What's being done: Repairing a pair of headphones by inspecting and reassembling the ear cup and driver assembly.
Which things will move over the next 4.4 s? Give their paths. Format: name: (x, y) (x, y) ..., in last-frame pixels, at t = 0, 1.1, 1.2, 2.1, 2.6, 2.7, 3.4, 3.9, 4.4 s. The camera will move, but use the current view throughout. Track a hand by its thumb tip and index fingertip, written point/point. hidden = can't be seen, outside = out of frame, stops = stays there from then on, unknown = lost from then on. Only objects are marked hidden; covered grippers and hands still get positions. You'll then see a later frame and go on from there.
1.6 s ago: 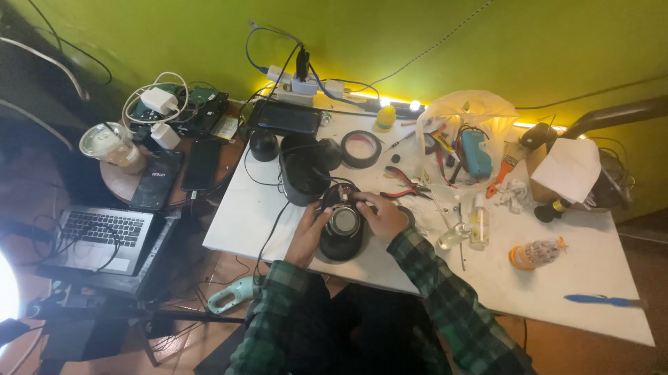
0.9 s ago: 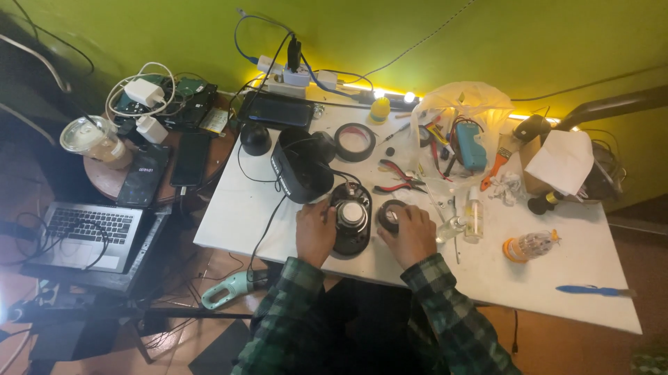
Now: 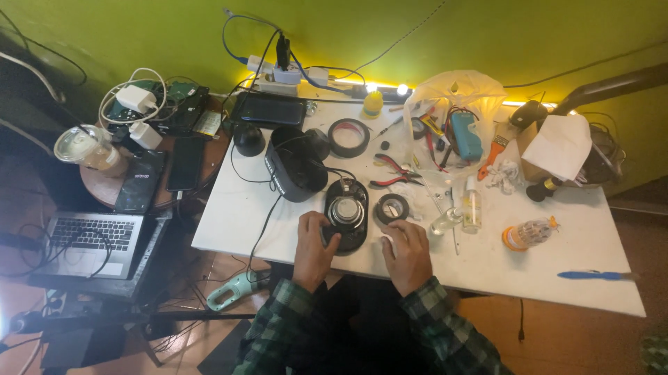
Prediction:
large black tape roll with red inner core: (348, 138) (349, 137) (350, 138) (388, 180) (383, 201) (382, 202) (374, 208) (384, 149) (342, 131)
left hand: (337, 235)/(327, 226) (324, 184)/(331, 173) (309, 183)/(316, 171) (375, 191)/(367, 184) (375, 201)/(378, 186) (372, 198)/(375, 191) (365, 191)/(363, 201) (356, 193)/(356, 182) (309, 190)/(307, 175)
right hand: (385, 238)/(384, 231) (353, 158)/(344, 141) (352, 159)/(347, 141) (376, 210)/(381, 187) (381, 196)/(374, 193) (380, 196)/(374, 194) (368, 183)/(362, 190) (383, 147)/(386, 141) (336, 137)/(338, 125)

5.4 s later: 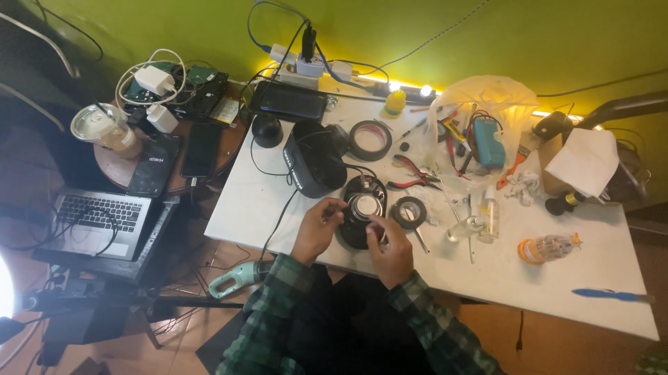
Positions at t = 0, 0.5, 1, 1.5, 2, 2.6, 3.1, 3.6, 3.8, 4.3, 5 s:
black oval speaker front panel with driver: (363, 209) (363, 209) (350, 209) (352, 208) (355, 208) (363, 208) (370, 213) (374, 215) stops
right hand: (369, 228)/(369, 217) (350, 209)/(356, 210) (351, 217)/(356, 219) (349, 217)/(353, 217) (348, 220)/(354, 219) (345, 238)/(352, 217) (361, 224)/(370, 194) (368, 230)/(383, 193) stops

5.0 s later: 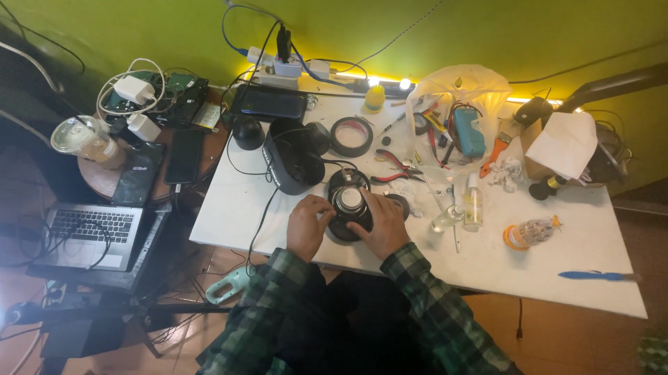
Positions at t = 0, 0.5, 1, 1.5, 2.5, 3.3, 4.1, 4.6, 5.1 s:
left hand: (333, 211)/(332, 211) (335, 211)/(335, 212) (337, 211)/(334, 212) (337, 212)/(339, 208) (337, 216)/(334, 214) (333, 215)/(332, 212) (331, 198)/(319, 199) (328, 206)/(326, 201) (372, 211)/(329, 183)
right hand: (348, 223)/(362, 188) (349, 223)/(362, 188) (350, 222)/(362, 187) (349, 222)/(362, 186) (347, 222)/(362, 188) (347, 222)/(362, 188) (351, 222)/(366, 188) (350, 221)/(366, 187) (356, 226)/(375, 195)

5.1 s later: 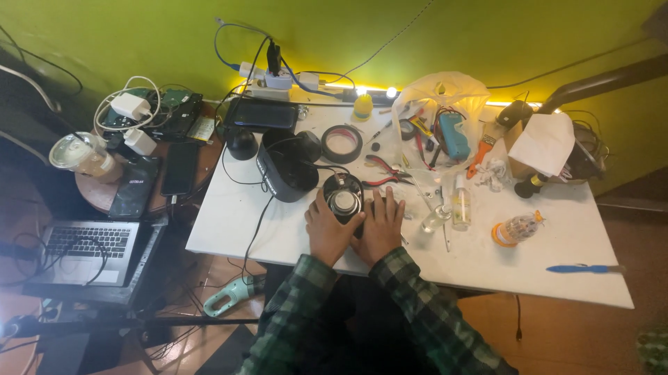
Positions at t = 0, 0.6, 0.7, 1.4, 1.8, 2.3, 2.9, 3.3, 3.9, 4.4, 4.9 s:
black oval speaker front panel with driver: (343, 205) (350, 193) (348, 192) (350, 197) (345, 197) (346, 187) (342, 187) (343, 182) (328, 176) (333, 176) (325, 185)
black speaker housing with white lettering: (287, 166) (287, 166) (287, 166) (287, 166) (287, 166) (287, 166) (286, 168) (292, 177) (278, 176) (295, 180) (307, 200)
left hand: (363, 215)/(321, 190) (339, 183)/(345, 187) (335, 185)/(341, 187) (348, 192)/(338, 192) (345, 193)/(333, 188) (284, 185)/(277, 185) (276, 152)/(261, 131) (273, 144)/(273, 140) (262, 176)/(251, 176) (294, 177)/(265, 177) (303, 187)/(282, 184)
right hand: (349, 232)/(366, 201) (351, 208)/(364, 182) (351, 205)/(363, 180) (353, 207)/(360, 184) (346, 211)/(352, 189) (346, 193)/(355, 176) (353, 186)/(347, 169) (362, 177)/(343, 175) (337, 170)/(328, 163) (338, 171)/(334, 164) (324, 195)/(340, 172)

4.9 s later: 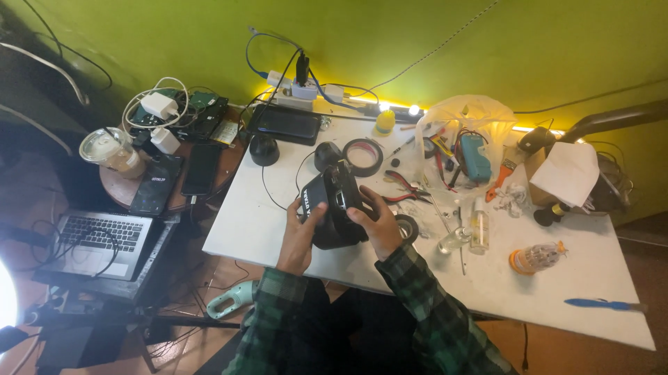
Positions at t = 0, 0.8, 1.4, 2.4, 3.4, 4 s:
black oval speaker front panel with driver: (348, 198) (340, 200) (338, 201) (348, 202) (353, 208) (358, 207)
left hand: (328, 199)/(305, 194) (310, 197)/(316, 169) (312, 199)/(310, 176) (326, 197)/(307, 189) (332, 194)/(311, 175) (337, 194)/(314, 170)
right hand: (347, 208)/(362, 185) (332, 220)/(353, 190) (326, 221)/(351, 189) (347, 223)/(361, 192) (347, 212)/(362, 189) (347, 216)/(365, 186)

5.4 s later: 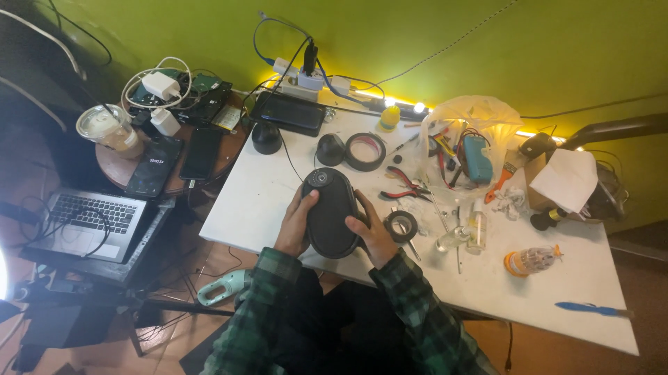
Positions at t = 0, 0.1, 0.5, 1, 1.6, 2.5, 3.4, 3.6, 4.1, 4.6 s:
black oval speaker front panel with driver: (330, 213) (330, 210) (328, 202) (321, 206) (322, 207) (326, 214) (335, 206) (332, 206) (348, 198) (357, 205)
black speaker housing with white lettering: (332, 217) (333, 214) (350, 205) (344, 216) (346, 219) (347, 222) (357, 213) (354, 212) (339, 203) (339, 203)
left hand: (317, 188)/(312, 174) (318, 185)/(312, 169) (349, 189)/(310, 172) (338, 196)/(321, 173) (342, 202)/(330, 167) (343, 189)/(331, 164) (345, 189)/(332, 176) (362, 202)/(335, 170) (362, 225)/(316, 172) (359, 210)/(312, 180)
right hand: (347, 214)/(357, 188) (345, 216)/(360, 188) (332, 222)/(374, 183) (352, 192)/(363, 162) (351, 198)/(354, 176) (361, 193)/(357, 175) (373, 183)/(365, 169) (374, 182)/(377, 167) (361, 181)/(367, 172) (376, 188)/(357, 189)

